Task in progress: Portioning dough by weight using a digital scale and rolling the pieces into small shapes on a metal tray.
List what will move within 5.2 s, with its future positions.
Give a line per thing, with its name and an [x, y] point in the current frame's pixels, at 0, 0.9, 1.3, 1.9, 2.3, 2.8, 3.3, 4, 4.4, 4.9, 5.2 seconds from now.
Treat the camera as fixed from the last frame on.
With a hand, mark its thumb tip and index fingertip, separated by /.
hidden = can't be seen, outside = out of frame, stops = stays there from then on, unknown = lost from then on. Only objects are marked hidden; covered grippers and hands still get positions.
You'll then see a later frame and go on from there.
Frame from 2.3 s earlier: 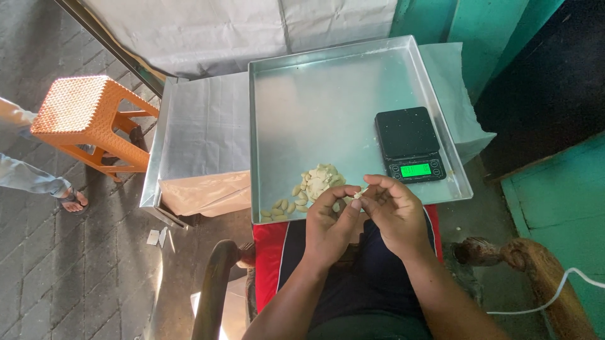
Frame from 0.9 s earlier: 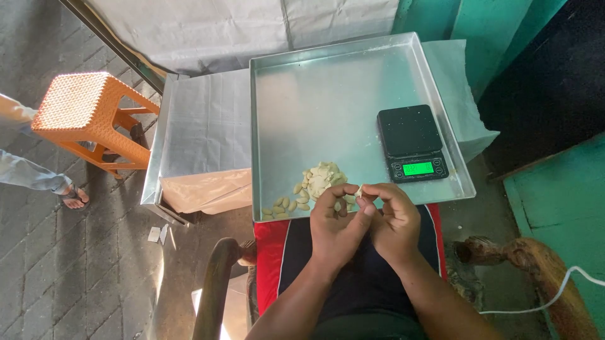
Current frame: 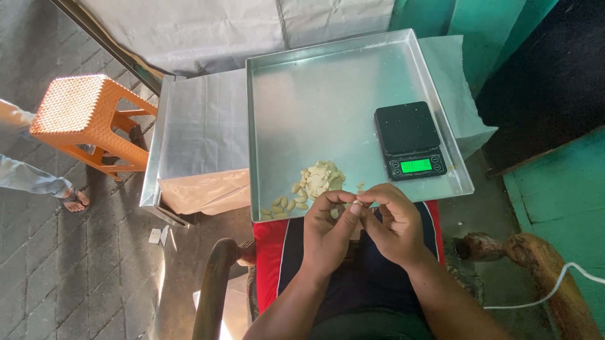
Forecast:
small shaped dough piece: [357, 201] [353, 196] [351, 195] [346, 194] [335, 186] [321, 179] [286, 135] stops
left hand: [358, 206]/[355, 198] [343, 193]/[350, 191] [347, 194]/[349, 191] [342, 193]/[343, 193] [333, 187]/[331, 180] [317, 184]/[313, 176] [295, 188]/[296, 175] [343, 201]/[340, 168] [331, 199]/[341, 170] [338, 225]/[358, 175] [316, 203]/[327, 171]
right hand: [356, 208]/[357, 194] [358, 202]/[357, 191] [358, 201]/[356, 191] [351, 199]/[351, 194] [342, 192]/[340, 182] [327, 177]/[323, 176] [291, 131]/[288, 132] [345, 171]/[339, 153] [342, 222]/[340, 217] [339, 218]/[351, 212] [337, 219]/[333, 195]

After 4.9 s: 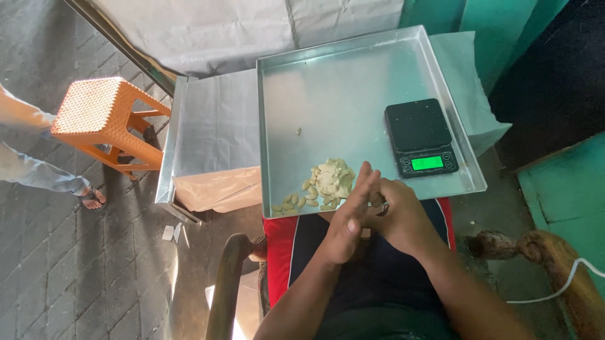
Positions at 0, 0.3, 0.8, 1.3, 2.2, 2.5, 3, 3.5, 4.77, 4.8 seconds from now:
small shaped dough piece: hidden hidden hidden [347, 191] [338, 202] [334, 199] [355, 195] [361, 205] [357, 200] [357, 200]
left hand: [350, 220]/[370, 171] [327, 198]/[339, 167] [329, 188]/[343, 143] [300, 180]/[352, 145] [295, 175]/[345, 140] [286, 176]/[337, 138] [352, 198]/[355, 193] [354, 204]/[357, 199] [351, 204]/[350, 202] [352, 205]/[351, 202]
right hand: [350, 214]/[363, 208] [349, 214]/[345, 191] [373, 194]/[374, 142] [370, 178]/[368, 113] [367, 164]/[361, 114] [332, 210]/[335, 192] [355, 201]/[360, 195] [364, 213]/[366, 204] stops

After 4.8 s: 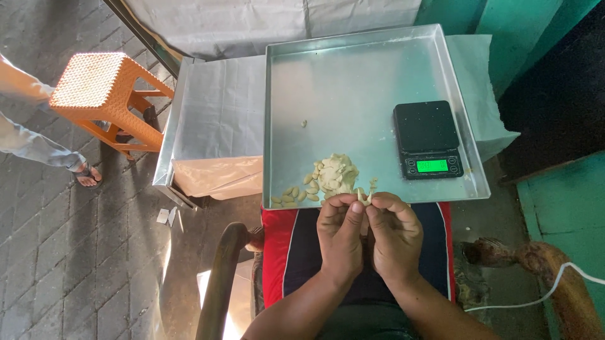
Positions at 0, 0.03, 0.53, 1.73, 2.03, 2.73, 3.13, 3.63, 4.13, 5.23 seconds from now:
small shaped dough piece: [364, 199] [364, 199] [372, 199] [374, 206] [375, 205] [375, 208] [375, 207] [374, 206] [374, 205] [348, 159]
left hand: [358, 203]/[357, 201] [358, 204]/[358, 201] [372, 205]/[369, 200] [370, 209]/[370, 204] [374, 212]/[372, 201] [378, 216]/[370, 202] [366, 210]/[364, 204] [363, 208]/[361, 204] [363, 208]/[363, 201] [333, 188]/[333, 177]
right hand: [373, 212]/[374, 203] [373, 211]/[373, 204] [378, 208]/[376, 204] [378, 213]/[375, 202] [377, 213]/[382, 193] [371, 213]/[371, 196] [370, 213]/[372, 200] [370, 213]/[376, 204] [375, 211]/[377, 202] [351, 161]/[348, 157]

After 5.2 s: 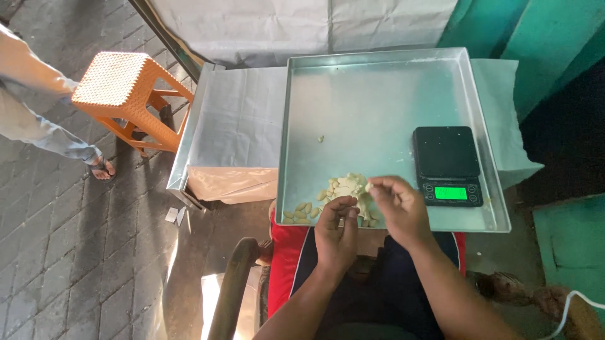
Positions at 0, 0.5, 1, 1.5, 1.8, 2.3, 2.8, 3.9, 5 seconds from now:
small shaped dough piece: [369, 187] [326, 137] stops
left hand: [349, 212]/[351, 200] [344, 210]/[345, 204] [343, 210]/[345, 206] [344, 211]/[346, 206] [345, 211]/[347, 206] [345, 212]/[347, 206] [346, 211]/[349, 206] [374, 202]/[357, 166] [369, 192]/[363, 178]
right hand: [370, 186]/[367, 181] [330, 134]/[326, 139] [331, 137]/[332, 136] [329, 140]/[329, 140] [327, 140]/[329, 139] [326, 141]/[328, 138] [325, 142]/[328, 135] [371, 188]/[360, 177] [447, 153]/[442, 145]

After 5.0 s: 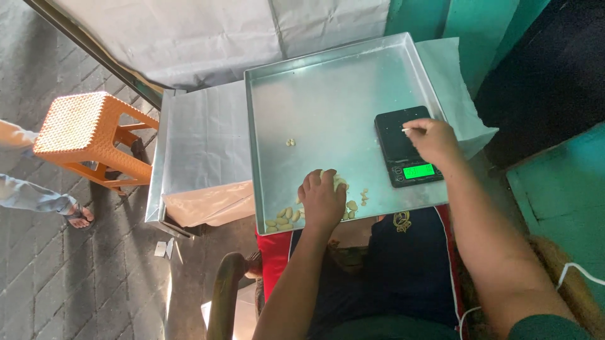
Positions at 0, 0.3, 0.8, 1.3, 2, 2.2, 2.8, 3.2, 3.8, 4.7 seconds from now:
small pinch of dough: [406, 129] [409, 131] [409, 131] [409, 131] [408, 131] [408, 132] [364, 199] [370, 204] [373, 201] hidden
left hand: [342, 185]/[334, 173] [346, 189]/[334, 173] [346, 191]/[333, 174] [345, 188]/[331, 175] [346, 191]/[332, 172] [349, 192]/[331, 170] [359, 195]/[363, 190] [365, 198]/[367, 199] [355, 204]/[356, 198] [346, 225]/[346, 221]
right hand: [408, 134]/[402, 128] [436, 123]/[428, 115] [446, 118]/[441, 112] [338, 182]/[333, 174] [411, 128]/[409, 125] [409, 134]/[407, 132] [366, 203]/[358, 193] [370, 202]/[366, 201] [376, 204]/[366, 194] [384, 206]/[377, 198]

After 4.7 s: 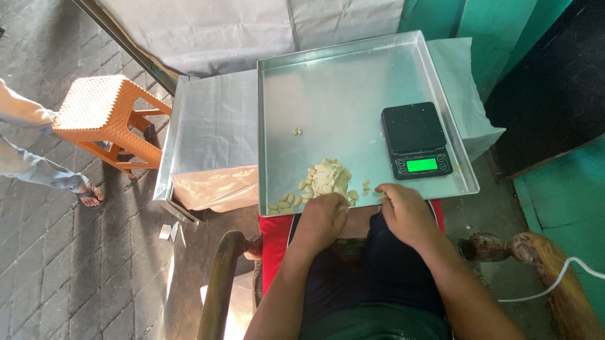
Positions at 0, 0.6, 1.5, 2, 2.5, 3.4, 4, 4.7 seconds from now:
small pinch of dough: hidden hidden [370, 182] [370, 176] [370, 171] [382, 188] [373, 199] [374, 201]
small pinch of dough: hidden hidden hidden hidden [317, 174] [348, 195] stops
square metal tray: [355, 123] [359, 137] [361, 146] stops
left hand: [345, 211]/[345, 207] [336, 239]/[336, 236] [311, 188]/[323, 187] [312, 168]/[322, 162] [316, 177]/[320, 167] [351, 198]/[349, 191] [351, 198]/[357, 188] [345, 198]/[354, 189]
right hand: [383, 196]/[377, 188] [382, 222]/[375, 219] [375, 184]/[365, 181] [374, 160]/[367, 155] [377, 179]/[367, 169] [378, 194]/[373, 187] [374, 203]/[370, 197] [377, 205]/[372, 197]

